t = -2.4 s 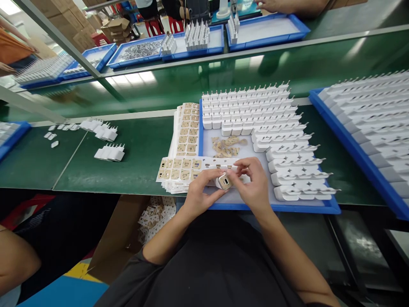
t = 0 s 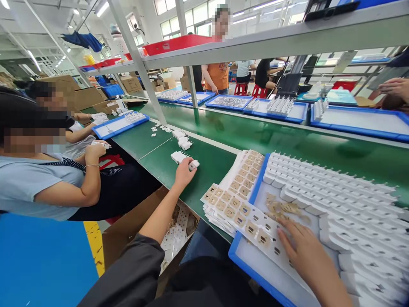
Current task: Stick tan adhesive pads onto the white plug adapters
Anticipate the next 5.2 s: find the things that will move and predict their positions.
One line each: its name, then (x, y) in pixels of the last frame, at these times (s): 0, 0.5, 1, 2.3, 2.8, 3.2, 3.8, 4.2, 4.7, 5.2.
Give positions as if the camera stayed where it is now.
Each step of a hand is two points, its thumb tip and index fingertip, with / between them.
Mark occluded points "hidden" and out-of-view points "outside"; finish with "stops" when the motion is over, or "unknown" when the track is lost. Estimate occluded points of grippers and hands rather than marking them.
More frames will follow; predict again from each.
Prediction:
white plug adapter: (291, 197) (291, 197) (291, 197) (293, 194) (283, 236) (280, 243) (285, 247) (285, 246) stops
white backing sheet of tan pads: (257, 230) (254, 226) (264, 227) (257, 216) stops
tan adhesive pad: hidden hidden hidden (296, 244) (283, 260) (288, 256) (280, 251) (278, 249) (275, 248) (272, 250)
left hand: (195, 169)/(194, 161) (227, 192)/(230, 181) (257, 236)/(272, 220) (286, 199)/(295, 197) (276, 239)/(272, 222) (276, 255)/(281, 234) (280, 259)/(284, 240) (280, 257)/(284, 240) (278, 256)/(280, 239) (272, 248)/(277, 242)
right hand: (280, 230)/(277, 221) (280, 229)/(272, 222) (277, 237)/(271, 228) (310, 252)/(307, 250) (294, 258)/(293, 257) (297, 254)/(299, 255) (289, 250)/(291, 251) (285, 249)/(289, 250) (290, 243)/(294, 240) (277, 242)/(277, 239)

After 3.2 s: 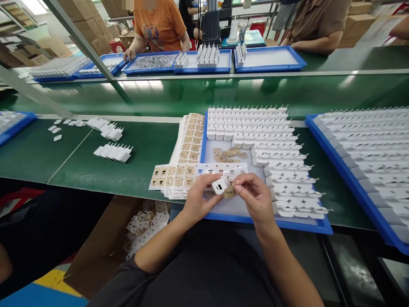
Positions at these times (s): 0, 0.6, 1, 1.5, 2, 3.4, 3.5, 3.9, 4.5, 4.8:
white plug adapter: (220, 185) (222, 187) (221, 186) (220, 186) (217, 186) (150, 167) (143, 158) (120, 154) (113, 157) (113, 157)
white backing sheet of tan pads: (195, 177) (195, 177) (195, 177) (195, 177) (195, 177) (203, 174) (203, 174) (196, 177) (200, 181) (197, 184)
tan adhesive pad: (229, 191) (224, 190) (223, 189) (221, 189) (219, 192) hidden hidden hidden hidden hidden
left hand: (224, 194)/(223, 177) (227, 195)/(226, 180) (226, 194)/(225, 180) (225, 194)/(222, 181) (221, 190)/(220, 184) (172, 166)/(164, 155) (156, 161)/(150, 153) (127, 158)/(118, 156) (193, 182)/(194, 170) (198, 180)/(197, 170)
right hand: (234, 185)/(235, 186) (230, 185)/(232, 185) (228, 186)/(230, 185) (230, 179)/(233, 175) (221, 185)/(221, 182) unknown

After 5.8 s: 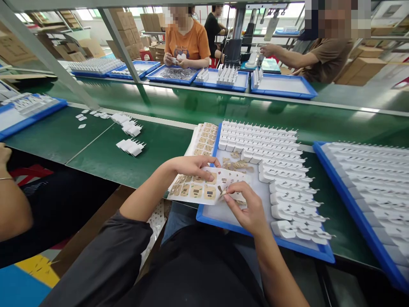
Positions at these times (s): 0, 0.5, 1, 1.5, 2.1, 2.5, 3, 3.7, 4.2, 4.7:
white plug adapter: (247, 156) (247, 156) (247, 156) (247, 156) (247, 156) (247, 156) (247, 156) (250, 153) (226, 187) (222, 194)
tan adhesive pad: (222, 194) (224, 192) (225, 183) (223, 186) (237, 186) (236, 188) (227, 189) (243, 190) (236, 203) (229, 209)
left hand: (217, 182)/(218, 174) (214, 181)/(216, 175) (214, 180)/(226, 175) (213, 182)/(225, 180) (215, 179)/(221, 174) (232, 192)/(230, 190) (224, 196)/(227, 192) (249, 158)/(252, 153) (221, 191)/(221, 179) (224, 203)/(224, 184)
right hand: (226, 195)/(227, 194) (231, 195)/(228, 195) (231, 186)/(229, 186) (228, 187)/(229, 186) (245, 191)/(250, 186) (242, 195)/(247, 191) (233, 193)/(227, 189) (250, 189)/(247, 189) (243, 197)/(242, 197) (235, 200)/(235, 201)

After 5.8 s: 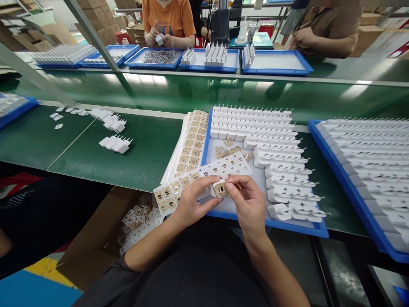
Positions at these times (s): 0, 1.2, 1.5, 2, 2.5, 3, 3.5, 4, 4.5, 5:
white plug adapter: (219, 188) (214, 186) (216, 188) (215, 191) (215, 192) (194, 175) (137, 150) (121, 148) stops
white backing sheet of tan pads: (202, 179) (202, 179) (202, 179) (202, 179) (202, 179) (202, 179) (200, 184) (199, 189) (198, 183) (196, 187)
tan adhesive pad: (220, 189) (216, 188) (218, 190) (217, 194) (216, 197) hidden hidden hidden hidden hidden
left hand: (220, 198)/(220, 179) (217, 195)/(211, 183) (216, 193)/(214, 188) (217, 195)/(217, 191) (219, 200)/(213, 187) (197, 183)/(191, 170) (141, 153)/(134, 148) (135, 148)/(125, 143) (191, 179)/(193, 175) (199, 176)/(198, 178)
right hand: (228, 183)/(229, 183) (221, 189)/(220, 181) (215, 191)/(219, 183) (222, 188)/(222, 188) (222, 195)/(219, 196) (232, 151)/(233, 141) (221, 165)/(218, 158) (220, 166)/(213, 162) (228, 161)/(221, 159) (206, 174)/(202, 176)

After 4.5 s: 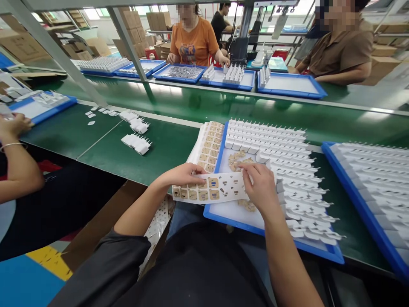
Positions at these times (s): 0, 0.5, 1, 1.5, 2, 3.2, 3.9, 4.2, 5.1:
white plug adapter: (229, 143) (229, 143) (229, 143) (232, 149) (229, 184) (229, 190) stops
white backing sheet of tan pads: (214, 188) (215, 190) (223, 174) stops
tan adhesive pad: hidden hidden (226, 191) (230, 189) (233, 200) (231, 190) (229, 191) (227, 192) (226, 195)
left hand: (207, 183)/(207, 180) (216, 181)/(213, 183) (218, 151)/(219, 142) (232, 154)/(228, 146) (231, 194)/(228, 178) (230, 195)/(229, 182) (230, 195)/(228, 183) (231, 195)/(230, 184) (228, 195)/(223, 191)
right hand: (243, 171)/(236, 168) (223, 181)/(219, 181) (234, 187)/(232, 188) (237, 188)/(234, 187) (237, 196)/(236, 197) (239, 185)/(239, 186) (236, 187)/(238, 187) (233, 187)/(235, 189) (230, 190)/(231, 186)

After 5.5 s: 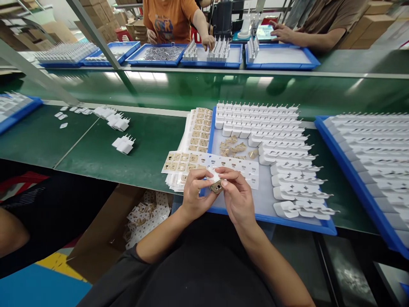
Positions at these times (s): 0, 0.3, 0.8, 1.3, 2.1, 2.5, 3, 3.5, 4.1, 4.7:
white plug adapter: (215, 182) (216, 184) (198, 169) (139, 145) (130, 147) stops
white plug adapter: (254, 142) (254, 142) (254, 142) (254, 142) (254, 142) (254, 142) (254, 142) (254, 142) (267, 147) (219, 175)
white backing sheet of tan pads: (210, 165) (210, 165) (210, 165) (202, 165) (204, 168) (198, 170) (203, 172) (210, 177) stops
tan adhesive pad: hidden hidden hidden hidden hidden hidden hidden (234, 173) (235, 184) (223, 186)
left hand: (219, 186)/(212, 184) (220, 189)/(212, 182) (202, 174)/(195, 161) (141, 150)/(133, 147) (197, 169)/(195, 158) (204, 174)/(202, 161) (201, 176)/(202, 162) (216, 152)/(218, 140) (268, 155)/(262, 144) (215, 176)/(217, 165)
right hand: (221, 181)/(220, 179) (222, 180)/(219, 174) (244, 151)/(242, 149) (228, 161)/(224, 154) (222, 163)/(223, 163) (211, 171)/(206, 169) (230, 166)/(229, 167) (238, 176)/(234, 176) (236, 184)/(232, 184) (232, 180)/(230, 181)

